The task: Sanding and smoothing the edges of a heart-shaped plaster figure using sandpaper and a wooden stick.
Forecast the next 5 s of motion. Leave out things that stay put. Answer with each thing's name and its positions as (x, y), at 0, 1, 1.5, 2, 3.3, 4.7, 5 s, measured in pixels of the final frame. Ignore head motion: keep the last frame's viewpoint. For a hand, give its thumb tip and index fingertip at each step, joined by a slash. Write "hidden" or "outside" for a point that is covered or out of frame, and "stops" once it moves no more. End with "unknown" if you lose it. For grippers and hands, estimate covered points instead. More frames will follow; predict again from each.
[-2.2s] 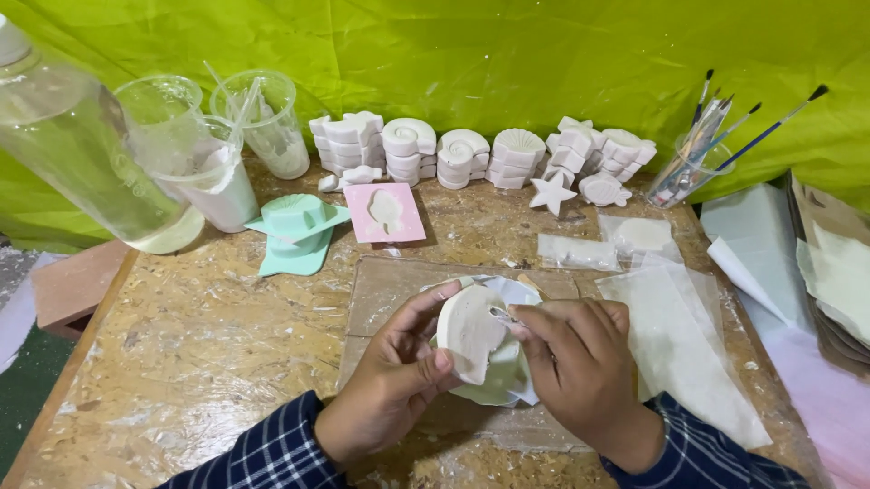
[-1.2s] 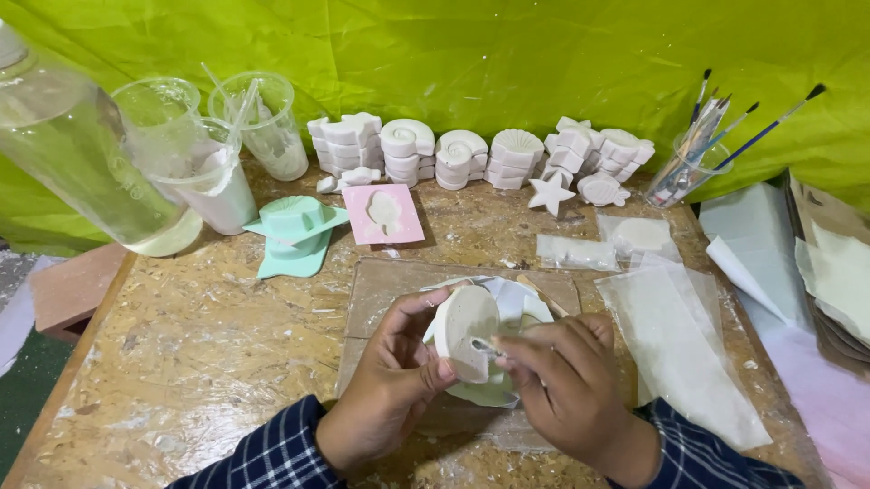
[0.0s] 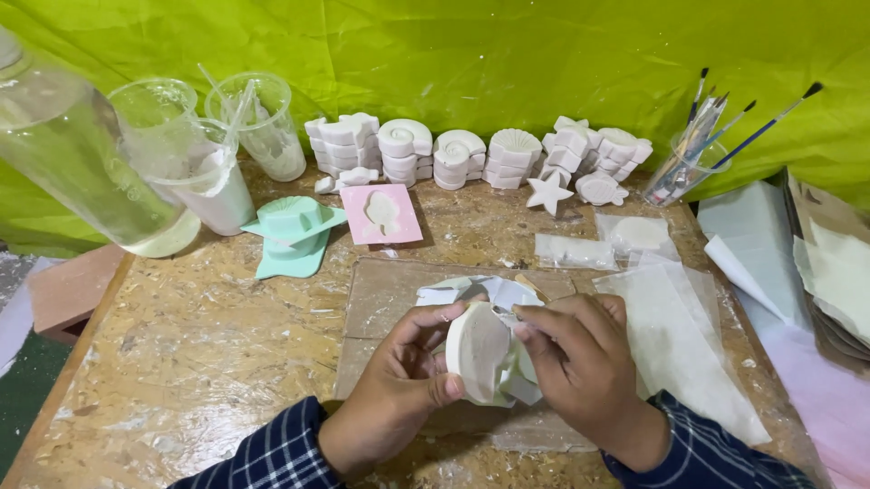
white plaster shell figure: (478, 352) (473, 344) (480, 351) (487, 362) (488, 367) (462, 323) (457, 339)
plaster-speckled craft knife: (506, 315) (490, 358) (484, 372) (494, 351) (494, 360) hidden hidden
flat wooden sanding stick: (529, 287) (529, 287) (529, 287) (529, 287) (529, 287) (548, 292) (551, 295)
left hand: (461, 383)/(464, 312) (451, 375)/(462, 307) (463, 381)/(469, 316) (471, 398)/(477, 327) (465, 401)/(482, 324) (438, 338)/(443, 280) (427, 324)/(457, 287)
right hand: (519, 328)/(520, 313) (507, 368)/(509, 353) (513, 369)/(495, 362) (510, 365)/(512, 352) (515, 360)/(507, 351) (567, 306)/(567, 303) (577, 309)/(571, 298)

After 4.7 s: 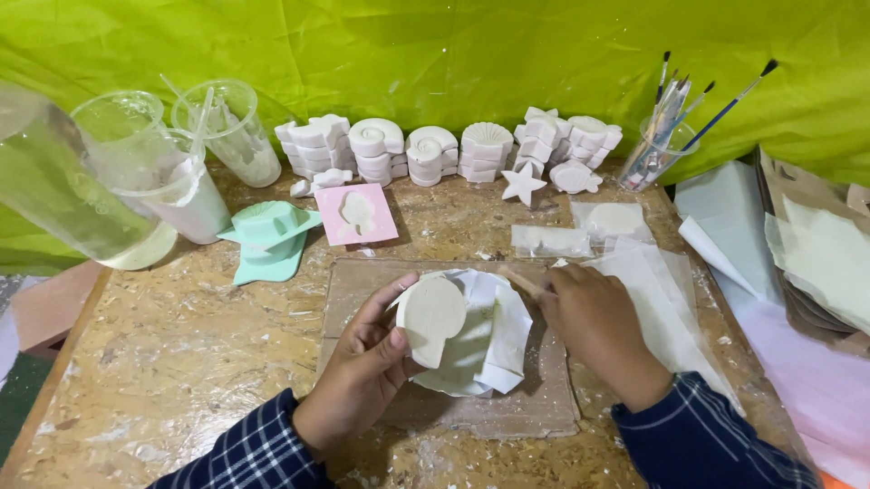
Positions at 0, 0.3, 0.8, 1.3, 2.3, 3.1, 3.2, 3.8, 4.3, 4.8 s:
white plaster shell figure: (431, 318) (426, 334) (434, 334) (437, 334) (429, 315) (435, 324) (439, 327) stops
flat wooden sanding stick: (525, 283) (521, 285) (450, 313) (464, 328) (465, 301) (461, 316) (472, 302) (465, 315) (473, 299) (456, 326)
left hand: (404, 334)/(413, 277) (392, 320)/(427, 282) (436, 358)/(442, 293) (440, 361)/(444, 292) (429, 363)/(413, 269) (437, 372)/(414, 269) (439, 373)/(412, 271) (444, 378)/(432, 279) (448, 383)/(436, 284) (443, 378)/(435, 279)
right hand: (543, 296)/(544, 293) (545, 298)/(541, 287) (503, 300)/(463, 300) (495, 316)/(475, 319) (502, 321)/(483, 297) (497, 339)/(483, 315) (501, 330)/(494, 294) (495, 342)/(486, 312) (517, 322)/(497, 294) (496, 336)/(479, 314)

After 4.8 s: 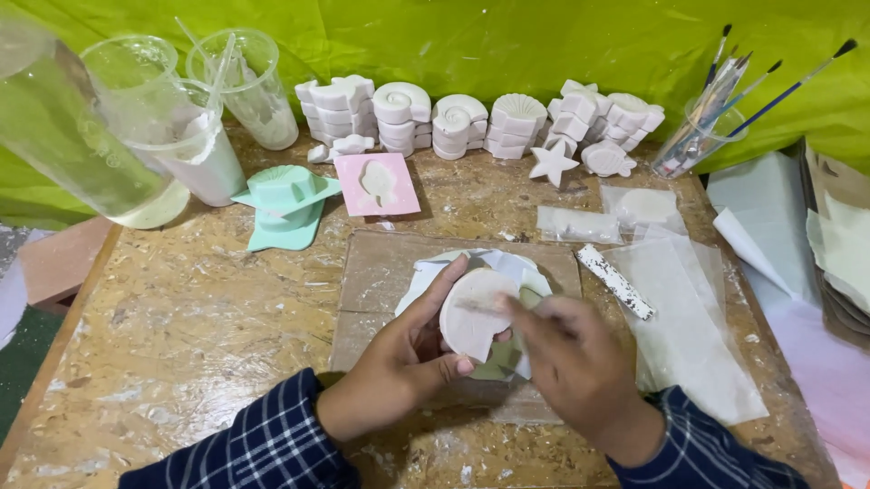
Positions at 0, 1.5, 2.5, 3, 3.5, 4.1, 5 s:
white plaster shell figure: (477, 312) (460, 287) (478, 310) (478, 311) (486, 323) (458, 296) (450, 326)
flat wooden sanding stick: (483, 308) (482, 304) (489, 317) (479, 328) (508, 276) (505, 288) (494, 324)
left hand: (475, 362)/(467, 258) (460, 341)/(437, 243) (468, 362)/(463, 262) (470, 365)/(465, 263) (477, 376)/(472, 272) (408, 280)/(457, 256) (470, 355)/(458, 307)
right hand: (525, 321)/(511, 298) (519, 330)/(498, 301) (526, 332)/(514, 310) (519, 342)/(505, 321) (534, 304)/(528, 277) (528, 312)/(519, 275) (526, 328)/(521, 309)

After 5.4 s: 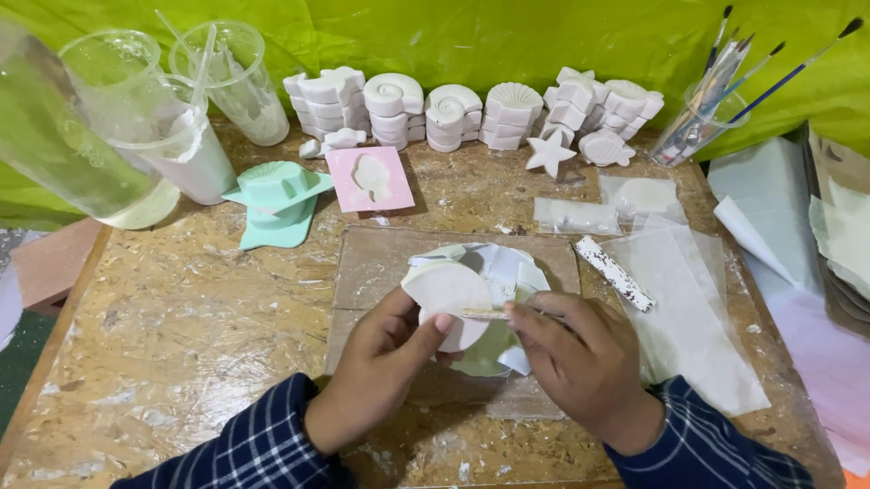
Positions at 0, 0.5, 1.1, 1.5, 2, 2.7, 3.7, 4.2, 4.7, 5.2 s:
white plaster shell figure: (447, 303) (452, 312) (451, 315) (445, 310) (455, 343) (441, 301) (442, 296) (450, 302) (433, 291) (435, 293)
flat wooden sanding stick: (489, 314) (493, 309) (492, 305) (489, 313) (490, 313) (510, 283) (483, 303) (489, 293) (467, 321) (477, 309)
left hand: (443, 320)/(461, 282) (436, 310)/(472, 291) (461, 341)/(460, 267) (449, 329)/(453, 261) (455, 352)/(473, 288) (446, 317)/(447, 280) (452, 327)/(436, 274) (439, 320)/(431, 291) (423, 304)/(406, 267) (430, 311)/(394, 232)
right hand: (516, 323)/(517, 303) (524, 318)/(522, 299) (527, 314)/(517, 299) (522, 319)/(514, 302) (533, 313)/(515, 306) (533, 301)/(530, 279) (510, 317)/(504, 302) (523, 307)/(512, 294) (497, 338)/(492, 316) (497, 330)/(504, 310)

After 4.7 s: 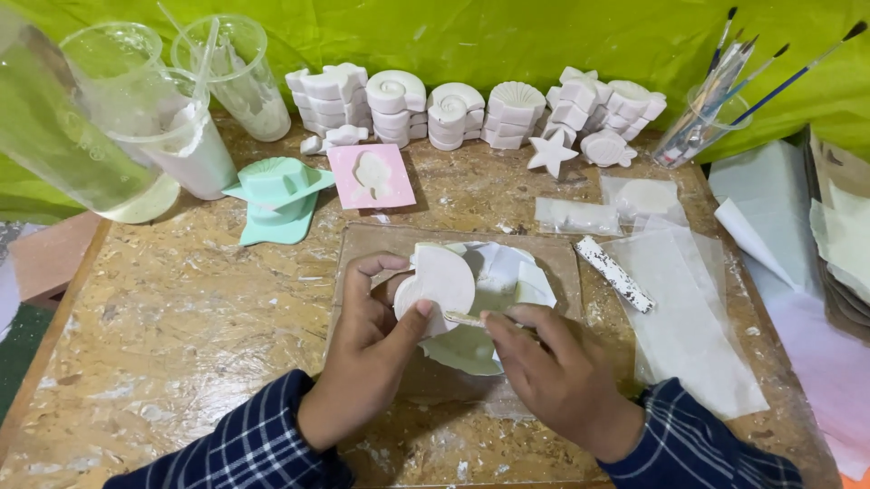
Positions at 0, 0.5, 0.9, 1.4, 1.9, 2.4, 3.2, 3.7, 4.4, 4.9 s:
white plaster shell figure: (435, 288) (437, 290) (429, 291) (426, 296) (447, 322) (443, 310) (429, 291) (435, 301) (428, 293) (446, 306)
flat wooden sanding stick: (468, 319) (478, 307) (463, 323) (467, 327) (491, 331) (486, 295) (471, 309) (483, 298) (461, 321) (516, 297)
left hand: (425, 301)/(408, 264) (431, 308)/(396, 229) (426, 307)/(395, 259) (425, 306)/(387, 270) (449, 327)/(441, 272) (457, 326)/(438, 284) (420, 296)/(410, 265) (435, 308)/(434, 262) (426, 294)/(409, 264) (442, 313)/(430, 261)
right hand: (498, 336)/(493, 315) (498, 328)/(505, 308) (488, 342)/(488, 320) (489, 344)/(494, 329) (467, 378)/(509, 328) (514, 310)/(501, 291) (503, 325)/(489, 309) (513, 312)/(500, 295) (486, 335)/(486, 319) (503, 332)/(529, 264)

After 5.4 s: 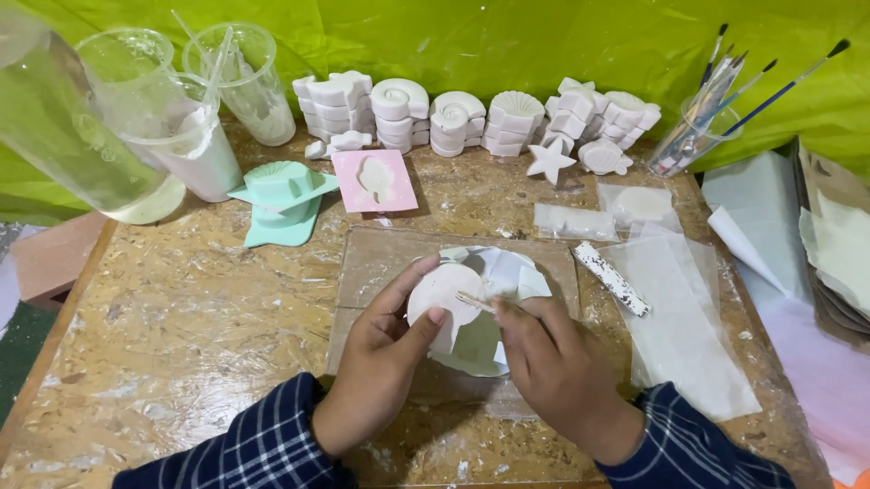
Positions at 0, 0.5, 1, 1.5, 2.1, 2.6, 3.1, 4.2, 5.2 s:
white plaster shell figure: (444, 303) (443, 298) (447, 298) (451, 302) (459, 312) (463, 315) (467, 318) (449, 296) (442, 311)
flat wooden sanding stick: (477, 303) (469, 310) (481, 294) (483, 298) (489, 295) (459, 334) (465, 318) (464, 326) (509, 297)
left hand: (440, 310)/(438, 254) (442, 320)/(432, 254) (448, 328)/(432, 256) (448, 336)/(433, 257) (457, 345)/(447, 263) (461, 353)/(461, 266) (467, 355)/(462, 266) (427, 310)/(425, 251) (440, 312)/(448, 269)
right hand: (499, 323)/(500, 303) (487, 337)/(494, 324) (500, 322)/(505, 311) (502, 324)/(506, 304) (514, 320)/(509, 295) (488, 359)/(477, 323) (493, 347)/(477, 311) (488, 355)/(480, 319) (522, 324)/(517, 285)

